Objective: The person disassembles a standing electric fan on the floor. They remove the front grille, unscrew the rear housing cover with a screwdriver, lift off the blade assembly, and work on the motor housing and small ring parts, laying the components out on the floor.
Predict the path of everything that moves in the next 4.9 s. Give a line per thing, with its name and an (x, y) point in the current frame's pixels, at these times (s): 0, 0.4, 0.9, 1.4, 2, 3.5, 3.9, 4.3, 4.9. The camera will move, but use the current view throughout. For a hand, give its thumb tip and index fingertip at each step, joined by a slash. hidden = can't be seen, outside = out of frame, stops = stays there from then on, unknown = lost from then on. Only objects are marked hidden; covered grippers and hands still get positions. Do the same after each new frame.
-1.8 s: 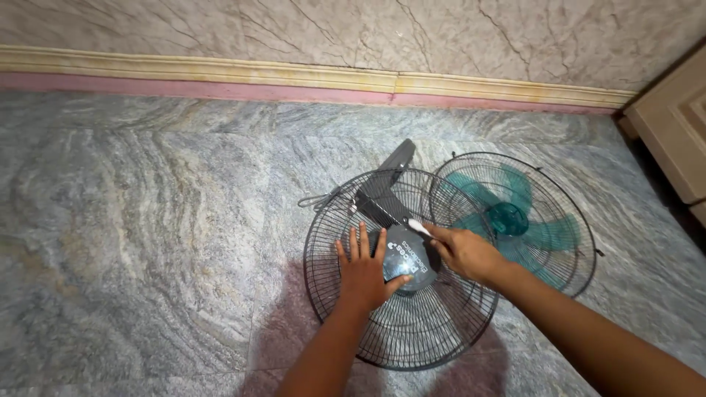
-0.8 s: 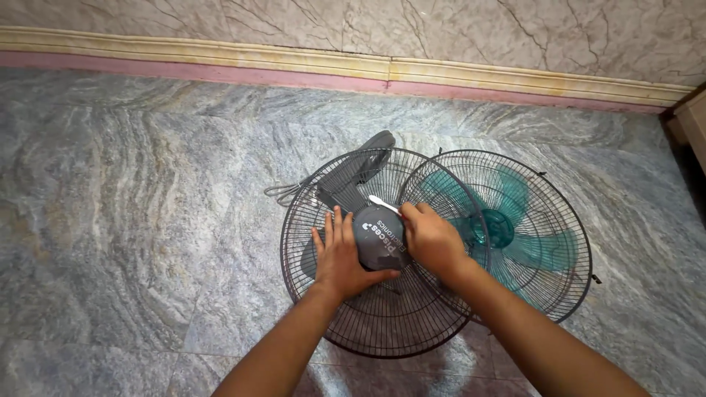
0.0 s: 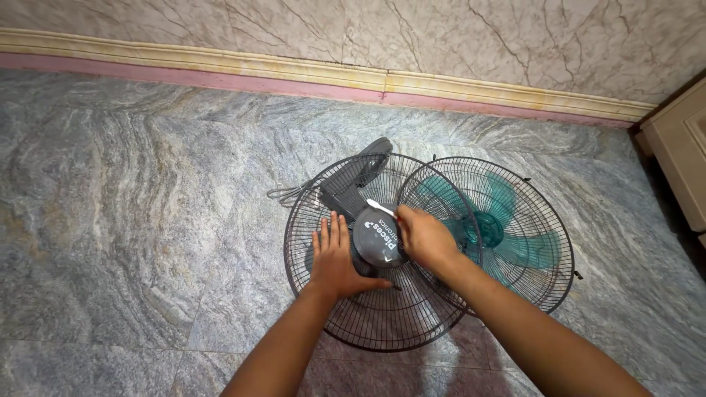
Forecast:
red and white toothbrush: (388, 212) (401, 212) (395, 221) (377, 234) (403, 217) (395, 247) (404, 254) (407, 262) (407, 261)
left hand: (386, 288)/(336, 217) (376, 292)/(340, 215) (379, 293)/(349, 219) (378, 291)/(351, 218) (376, 291)/(350, 218) (380, 296)/(360, 217) (381, 296)/(374, 224) (382, 296)/(374, 223) (382, 293)/(357, 216)
right hand: (400, 223)/(399, 220) (410, 222)/(413, 221) (406, 238)/(405, 231) (394, 248)/(390, 237) (416, 232)/(415, 225) (411, 259)/(410, 253) (420, 268)/(416, 259) (427, 277)/(422, 267) (424, 275)/(420, 270)

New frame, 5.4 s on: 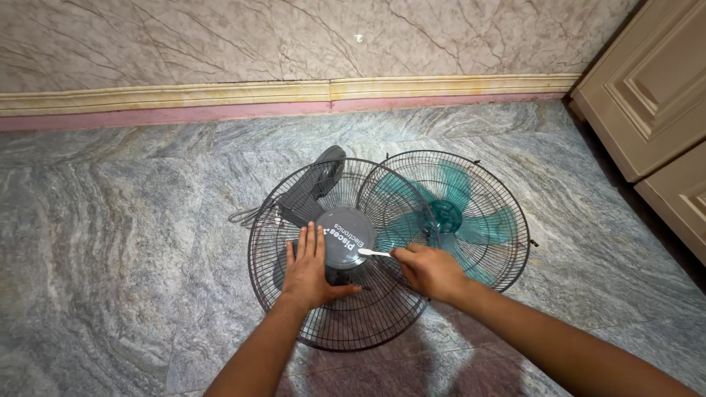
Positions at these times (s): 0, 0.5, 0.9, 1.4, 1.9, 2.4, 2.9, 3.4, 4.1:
red and white toothbrush: (383, 254) (387, 226) (371, 244) (387, 245) (391, 233) (341, 231) (379, 218) (406, 230) (396, 253)
left hand: (358, 298)/(317, 226) (359, 298)/(319, 226) (361, 297)/(331, 228) (364, 294)/(349, 237) (365, 292)/(350, 238) (377, 292)/(353, 237) (379, 301)/(358, 228) (374, 300)/(351, 227) (370, 302)/(347, 226)
right hand: (401, 266)/(393, 255) (403, 243)/(394, 231) (388, 255)/(382, 244) (403, 258)/(396, 247) (406, 247)/(401, 237) (356, 240)/(352, 233) (390, 230)/(388, 221) (419, 244)/(418, 237) (412, 268)/(407, 257)

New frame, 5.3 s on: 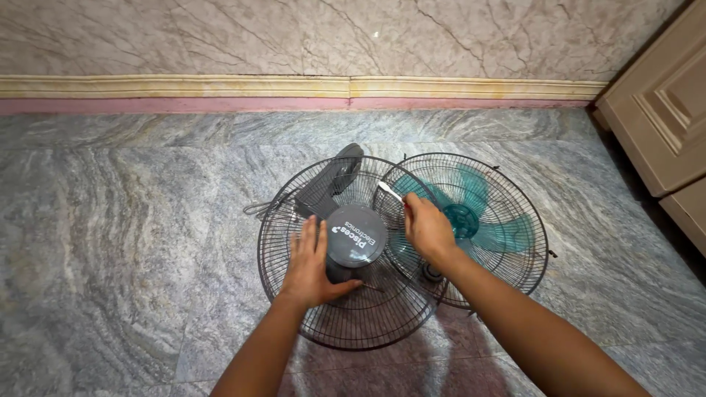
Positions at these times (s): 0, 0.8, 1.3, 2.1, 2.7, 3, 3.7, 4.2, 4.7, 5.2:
wire front fan grille with gray logo cap: (355, 244) (358, 240) (359, 238) (361, 241) (358, 240) (358, 242) (357, 246) (352, 248) (349, 253) (350, 264)
red and white toothbrush: (398, 197) (336, 245) (351, 259) (374, 264) (425, 226) (412, 252) (412, 241) (401, 261) (408, 247) (406, 238)
left hand: (358, 286)/(318, 219) (334, 284)/(274, 240) (332, 282)/(279, 239) (335, 279)/(335, 236) (332, 277)/(333, 234) (331, 278)/(332, 235) (370, 275)/(351, 229) (367, 268)/(346, 226) (370, 269)/(352, 227) (376, 271)/(358, 228)
right hand: (405, 209)/(408, 205) (352, 253)/(347, 245) (370, 270)/(359, 258) (387, 273)/(385, 264) (440, 239)/(437, 233) (427, 264)/(424, 255) (425, 256)/(423, 248) (416, 272)/(411, 259) (424, 259)/(423, 251) (421, 250)/(420, 243)

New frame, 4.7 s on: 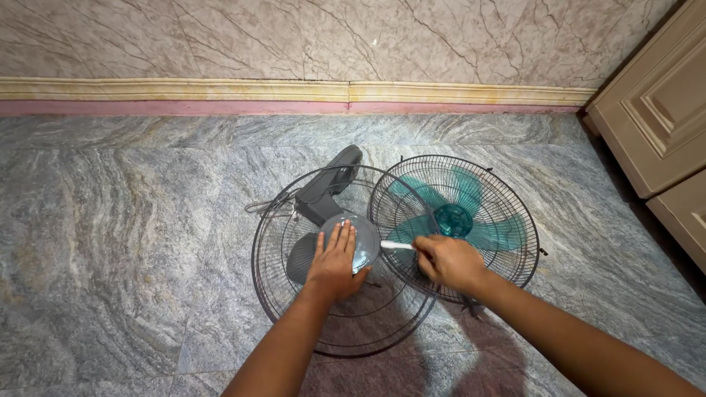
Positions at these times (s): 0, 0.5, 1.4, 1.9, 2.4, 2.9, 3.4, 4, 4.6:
wire front fan grille with gray logo cap: (347, 251) (348, 262) (350, 265) (347, 265) (333, 268) (289, 253) (229, 217) (108, 211) (163, 275)
red and white toothbrush: (405, 246) (403, 237) (403, 241) (414, 225) (435, 237) (402, 206) (353, 174) (284, 210) (277, 243)
left hand: (368, 267)/(351, 226) (373, 270)/(356, 228) (377, 284)/(365, 229) (368, 283)/(345, 227) (335, 273)/(286, 239) (363, 268)/(324, 214) (323, 237)/(306, 185) (58, 212)/(25, 177) (76, 330)/(45, 319)
right hand: (420, 257)/(419, 249) (416, 248)/(416, 242) (413, 250)/(415, 242) (415, 237)/(425, 234) (410, 246)/(426, 247) (369, 205)/(392, 211) (330, 163)/(338, 176) (257, 208)/(268, 213) (269, 267)/(285, 252)

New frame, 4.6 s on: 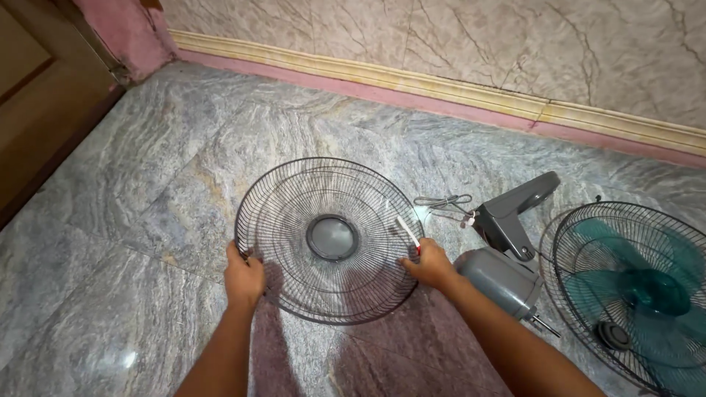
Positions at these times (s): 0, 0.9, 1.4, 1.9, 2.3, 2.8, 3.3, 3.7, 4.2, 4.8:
wire front fan grille with gray logo cap: (331, 238) (348, 244) stops
red and white toothbrush: (414, 241) (422, 237) (513, 238) (614, 293) (614, 312) (588, 308) (589, 268) (542, 264) (504, 245) (481, 257)
small dark gray lock ring: (612, 335) (612, 335) (612, 335) (612, 335) (612, 335) (615, 323) (589, 277) (525, 241) (480, 241) (461, 239)
left hand: (251, 257)/(233, 240) (320, 254)/(299, 236) (450, 241)/(440, 243) (542, 288)/(543, 281) (545, 304)/(520, 308) (551, 306)/(537, 299) (538, 243)/(549, 266) (492, 216)/(512, 231) (461, 218)/(471, 228) (442, 217)/(455, 223)
right hand: (402, 261)/(418, 253) (411, 248)/(421, 244) (502, 243)/(501, 242) (597, 306)/(616, 309) (594, 326)/(620, 316) (571, 328)/(580, 316) (567, 283)/(574, 270) (553, 277)/(551, 270) (516, 258)/(512, 251) (490, 264)/(487, 267)

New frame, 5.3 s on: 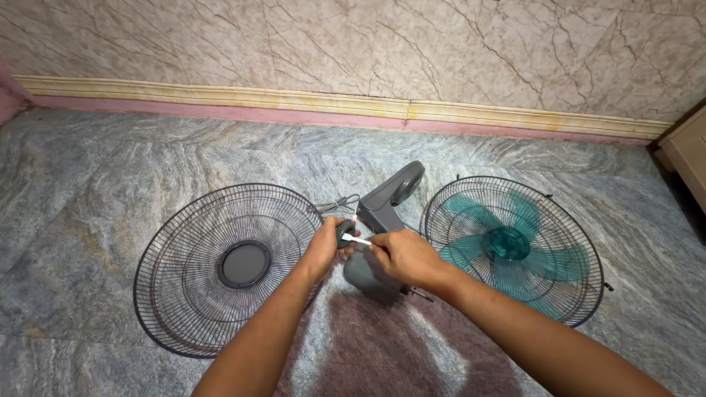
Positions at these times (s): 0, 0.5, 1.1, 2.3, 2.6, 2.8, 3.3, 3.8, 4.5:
red and white toothbrush: (366, 243) (377, 239) (374, 250) (387, 234) (390, 234) (383, 245) (390, 230) (392, 232) (387, 239)
small dark gray lock ring: (345, 233) (354, 238) (356, 238) (364, 236) stops
left hand: (334, 218)/(355, 224) (344, 222)/(360, 229) (354, 215)/(364, 229) (357, 212)/(373, 226) (352, 218)/(370, 221) (353, 215)/(372, 218) (356, 208)/(372, 227) (351, 211)/(373, 217) (364, 210)/(377, 219)
right hand: (370, 248)/(370, 246) (381, 245)/(382, 243) (381, 257)/(384, 260) (394, 243)/(394, 239) (397, 242)/(396, 238) (390, 252)/(390, 252) (398, 237)/(398, 234) (400, 241)/(404, 242) (394, 247)/(397, 249)

